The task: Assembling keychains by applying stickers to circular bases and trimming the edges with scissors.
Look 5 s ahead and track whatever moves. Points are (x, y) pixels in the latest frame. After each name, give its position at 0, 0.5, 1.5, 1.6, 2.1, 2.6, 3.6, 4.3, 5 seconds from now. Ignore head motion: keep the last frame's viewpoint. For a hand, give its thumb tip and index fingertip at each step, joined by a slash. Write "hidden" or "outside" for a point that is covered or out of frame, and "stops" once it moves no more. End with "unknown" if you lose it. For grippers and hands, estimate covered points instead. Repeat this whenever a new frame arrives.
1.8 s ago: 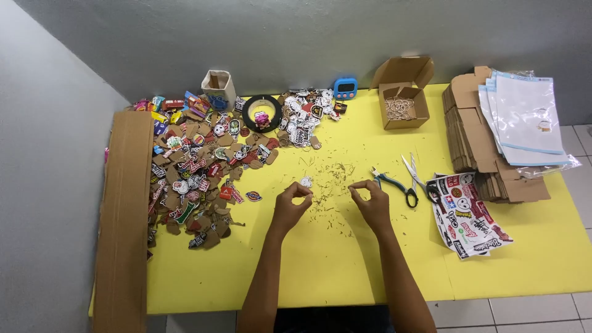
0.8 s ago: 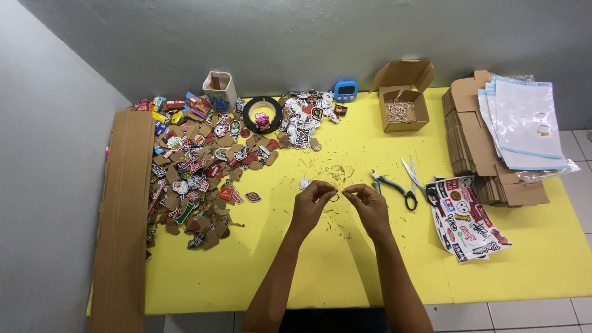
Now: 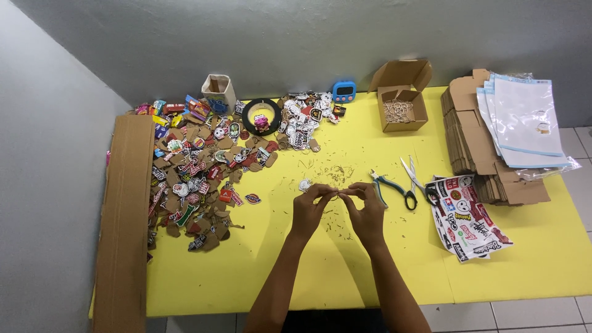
teal-handled pliers: (384, 182) (384, 182) (384, 182) (384, 182) (384, 182) (384, 182) (384, 182) (364, 190) (343, 201)
left hand: (334, 192)/(334, 192) (332, 192)/(335, 192) (337, 193)/(337, 190) (338, 195)/(337, 191) (341, 194)/(338, 191) (342, 194)/(341, 191) (339, 198)/(338, 195) (322, 190)/(323, 192) (323, 197)/(324, 197)
right hand: (341, 194)/(350, 190) (341, 194)/(349, 191) (340, 191)/(349, 189) (340, 192)/(349, 189) (342, 192)/(352, 191) (346, 195)/(356, 188) (346, 194)/(357, 180) (359, 199)/(364, 190) (332, 208)/(341, 192)

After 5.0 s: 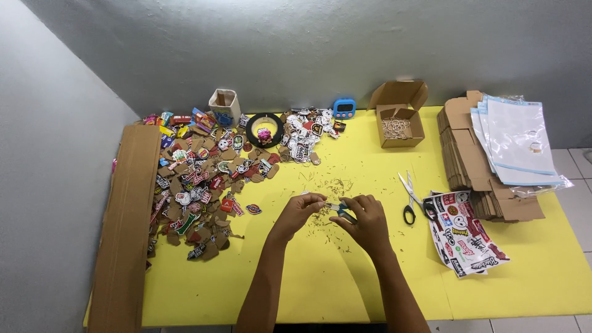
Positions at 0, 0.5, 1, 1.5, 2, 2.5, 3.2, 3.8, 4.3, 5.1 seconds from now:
round white sticker charm: hidden (307, 197) (317, 194) (323, 194) (325, 193) (324, 193) (327, 188) (325, 190) (324, 191) (322, 195)
left hand: (323, 206)/(324, 206) (305, 195)/(302, 185) (321, 197)/(320, 191) (330, 201)/(332, 194) (331, 199)/(333, 194) (333, 199)/(333, 194) (329, 189)/(333, 186) (332, 194)/(334, 189) (333, 196)/(334, 193) (329, 198)/(330, 194)
right hand: (332, 217)/(341, 201) (340, 210)/(351, 202) (344, 207)/(353, 202) (345, 205)/(347, 204) (349, 202)/(343, 212) (349, 199)/(343, 219) (352, 192)/(343, 217) (350, 196)/(343, 217) (350, 204)/(344, 205) (345, 199)/(341, 220)

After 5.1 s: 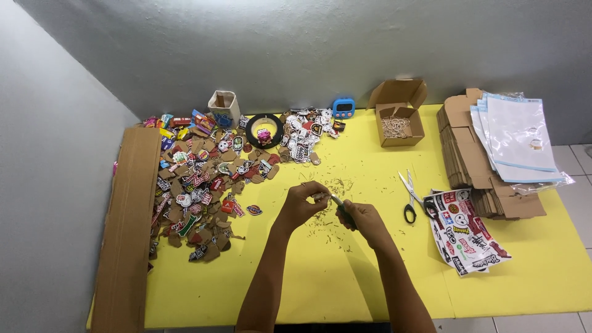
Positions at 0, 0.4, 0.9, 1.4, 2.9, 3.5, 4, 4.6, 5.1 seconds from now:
right hand: (344, 200)/(340, 221) (341, 197)/(336, 218) (340, 200)/(334, 214) (342, 206)/(339, 213) (330, 202)/(329, 205) (337, 200)/(332, 211) (340, 200)/(336, 216) (340, 197)/(339, 221) (337, 198)/(335, 221)

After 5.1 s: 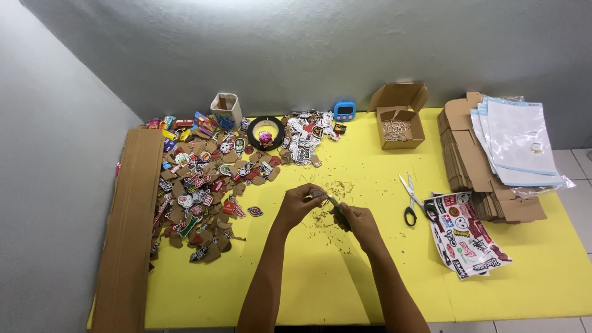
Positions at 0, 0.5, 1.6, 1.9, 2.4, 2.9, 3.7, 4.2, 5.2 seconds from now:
teal-handled pliers: (339, 212) (340, 208) (333, 209) (334, 208) (341, 204) (343, 205) (349, 199) (354, 200) (338, 204)
right hand: (338, 201)/(336, 223) (339, 209)/(336, 207) (332, 204)/(327, 221) (332, 204)/(327, 212) (332, 201)/(334, 207) (335, 204)/(338, 207) (335, 200)/(341, 199) (340, 197)/(345, 196) (326, 206)/(339, 202)

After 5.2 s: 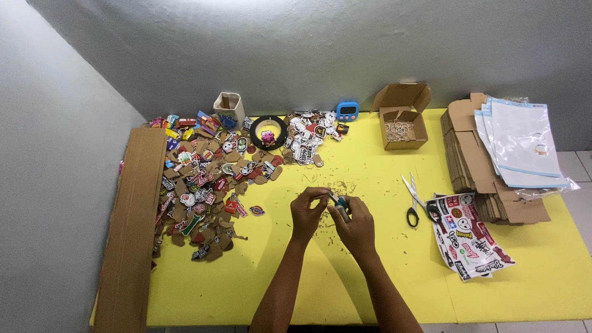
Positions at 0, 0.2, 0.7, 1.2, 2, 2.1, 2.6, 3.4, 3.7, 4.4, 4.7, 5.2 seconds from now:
teal-handled pliers: (340, 204) (340, 205) (338, 204) (336, 203) (335, 203) (335, 203) (336, 203) (352, 195) (352, 195) (349, 196) (352, 196) (345, 202)
right hand: (328, 206)/(341, 202) (327, 206)/(343, 202) (325, 206)/(342, 202) (323, 204)/(342, 203) (323, 204)/(338, 203) (323, 204)/(339, 204) (325, 203)/(340, 207) (333, 198)/(341, 197) (334, 198)/(341, 199) (336, 199)/(341, 199) (337, 197)/(341, 197) (331, 206)/(338, 195)

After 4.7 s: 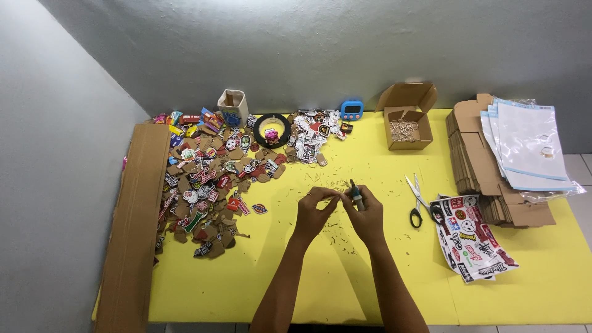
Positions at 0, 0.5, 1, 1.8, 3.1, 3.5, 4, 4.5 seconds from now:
teal-handled pliers: (356, 195) (349, 202) (348, 202) (344, 201) (339, 201) (340, 202) (349, 195) (356, 193)
metal key ring with chain: (339, 195) (334, 193) (334, 193) (331, 190) (327, 191) (328, 190) (329, 189) (338, 195)
left hand: (336, 196)/(337, 194) (331, 194)/(331, 193) (330, 194)/(331, 194) (329, 191)/(329, 191) (327, 192)/(325, 191) (327, 193)/(325, 192) (326, 190)/(327, 189) (338, 198)/(338, 195)
right hand: (341, 196)/(345, 196) (335, 204)/(342, 193) (335, 206)/(344, 185) (336, 202)/(342, 200) (327, 202)/(342, 200) (326, 201)/(342, 206) (335, 198)/(339, 199) (340, 198)/(344, 196)

